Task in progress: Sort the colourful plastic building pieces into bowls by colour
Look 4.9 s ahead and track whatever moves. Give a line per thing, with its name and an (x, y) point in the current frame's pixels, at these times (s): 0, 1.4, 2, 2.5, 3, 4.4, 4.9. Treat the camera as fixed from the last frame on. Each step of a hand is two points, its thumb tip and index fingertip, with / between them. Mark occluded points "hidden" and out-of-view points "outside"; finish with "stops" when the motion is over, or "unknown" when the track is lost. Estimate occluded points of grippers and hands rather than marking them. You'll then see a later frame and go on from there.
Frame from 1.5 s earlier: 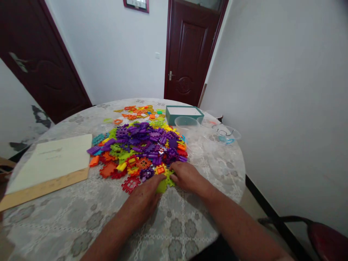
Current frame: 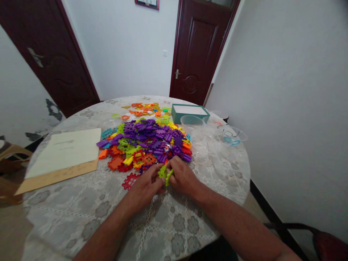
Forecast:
lime green toothed pieces: (165, 173) (164, 169) (212, 137) (224, 138) (217, 144) stops
red toothed pieces: (130, 181) (130, 181) hidden hidden hidden (118, 175) (132, 162)
left hand: (167, 178)/(168, 164) (165, 172)/(159, 155) (159, 168)/(155, 156) (146, 160)/(143, 153) (140, 158)/(140, 154) (123, 178)/(124, 180) (136, 163)/(137, 161)
right hand: (172, 174)/(168, 172) (168, 168)/(165, 163) (214, 139)/(211, 132) (228, 137)/(225, 132) (229, 139)/(225, 135) (156, 168)/(153, 168) (153, 171)/(152, 168)

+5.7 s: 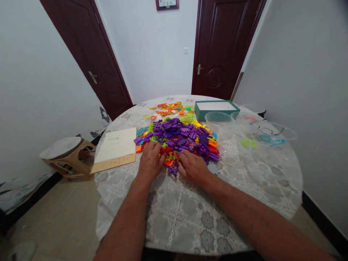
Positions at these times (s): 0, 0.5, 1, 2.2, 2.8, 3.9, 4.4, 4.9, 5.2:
red toothed pieces: (167, 152) (159, 148) (162, 151) (171, 155) (178, 157) (284, 155) (276, 160) (263, 169) (263, 169)
left hand: (164, 153)/(164, 151) (164, 149)/(162, 149) (166, 151)/(163, 149) (176, 157)/(173, 157) (181, 160)/(178, 157) (140, 147)/(140, 147) unknown
right hand: (179, 164)/(178, 162) (181, 166)/(177, 160) (178, 171)/(172, 160) (178, 167)/(172, 164) (180, 161)/(180, 157) (281, 154)/(285, 157) (276, 159)/(274, 161) (289, 154)/(285, 151) (230, 170)/(225, 167)

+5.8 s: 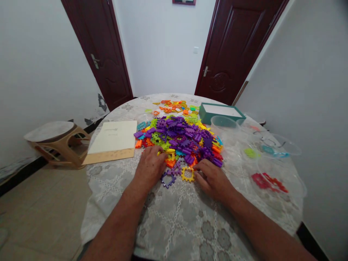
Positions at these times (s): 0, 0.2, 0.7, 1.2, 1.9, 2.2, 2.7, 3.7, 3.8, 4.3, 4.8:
yellow square frame pieces: (188, 174) (188, 173) (193, 161) (182, 169) (172, 162) (168, 158) (178, 165) (189, 169) stops
left hand: (164, 161)/(168, 159) (165, 158)/(167, 156) (170, 159)/(170, 157) (183, 167)/(179, 167) (177, 159)/(176, 160) (170, 155)/(169, 155) (184, 164)/(183, 160) (192, 171)/(192, 166) (191, 169)/(190, 164) (191, 169)/(192, 164) (191, 170)/(195, 168)
right hand: (195, 174)/(192, 172) (192, 180)/(189, 170) (195, 172)/(192, 167) (187, 180)/(185, 172) (210, 162)/(205, 157) (198, 169)/(194, 166) (196, 169)/(191, 161) (192, 164)/(190, 164) (192, 164)/(190, 164) (193, 168)/(192, 166) (196, 170)/(194, 166)

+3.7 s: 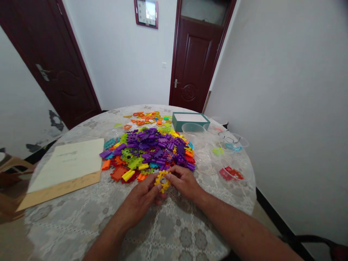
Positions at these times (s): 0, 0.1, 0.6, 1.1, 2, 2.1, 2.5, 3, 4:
yellow square frame pieces: (163, 181) (162, 180) (163, 180) (163, 180) (186, 140) (194, 128) (193, 133) hidden hidden
yellow double-tube pieces: (128, 175) (128, 175) (128, 175) (128, 175) (128, 175) (128, 175) (128, 175) (127, 177) (152, 179)
left hand: (164, 183)/(166, 177) (163, 181)/(164, 175) (163, 181)/(165, 176) (162, 182)/(168, 179) (132, 167)/(132, 166) (126, 168)/(126, 165) (125, 174)/(126, 168) (131, 177)/(129, 170) (152, 175)/(152, 173)
right hand: (166, 176)/(165, 176) (165, 175)/(164, 176) (166, 179)/(166, 177) (168, 180)/(167, 177) (191, 141)/(189, 139) (198, 130)/(196, 128) (198, 132)/(195, 132) (180, 145)/(176, 145) (162, 176)/(157, 168)

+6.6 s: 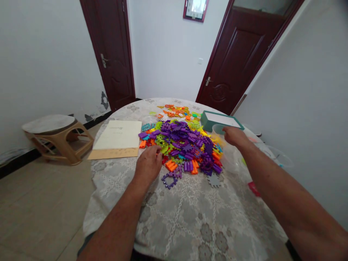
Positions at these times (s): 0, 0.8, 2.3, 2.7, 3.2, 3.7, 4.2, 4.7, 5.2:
purple toothed pieces: hidden hidden (184, 156) (187, 160) (169, 154) (175, 158) (183, 163) (189, 165) (214, 130)
left hand: (160, 153)/(162, 151) (171, 157)/(173, 156) (177, 153)/(175, 157) (190, 165)/(187, 164) (176, 151)/(172, 152) (181, 157)/(178, 153) (188, 172)/(187, 160) (190, 173)/(188, 154) (181, 156)/(179, 152)
right hand: (226, 134)/(222, 130) (206, 164)/(203, 160) (199, 158)/(198, 157) (188, 166)/(188, 162) (193, 168)/(189, 160) (197, 161)/(195, 160) (192, 165)/(190, 164) (189, 173)/(188, 168) (214, 135)/(211, 133)

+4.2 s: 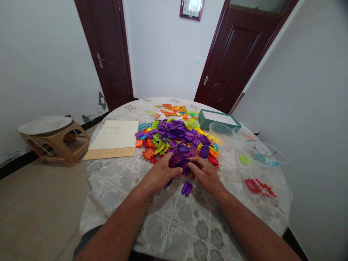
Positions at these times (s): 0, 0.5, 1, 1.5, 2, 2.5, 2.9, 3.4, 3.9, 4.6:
purple toothed pieces: (179, 162) (185, 164) (210, 129) (215, 115) hidden hidden hidden hidden hidden hidden
purple double-tube piece: (186, 189) (186, 189) (186, 189) (186, 189) (186, 189) (186, 189) (191, 186) (191, 170) (208, 161) (204, 163)
purple square frame piece: (166, 180) (166, 180) (166, 180) (166, 180) (166, 180) (166, 180) (173, 175) (176, 170) hidden hidden
left hand: (183, 170)/(183, 159) (186, 172)/(184, 153) (177, 155)/(175, 151) (168, 149)/(167, 150) (162, 147)/(162, 147) (170, 167)/(170, 163) (171, 180)/(175, 171) (180, 173)/(179, 175) (182, 170)/(182, 169) (183, 173)/(186, 170)
right hand: (188, 164)/(187, 163) (185, 172)/(184, 167) (210, 133)/(208, 131) (216, 117)/(216, 115) (212, 114)/(210, 113) (194, 188)/(183, 185) (191, 191)/(189, 185) (191, 175)/(185, 163) (201, 161)/(201, 158) (196, 162)/(197, 166)

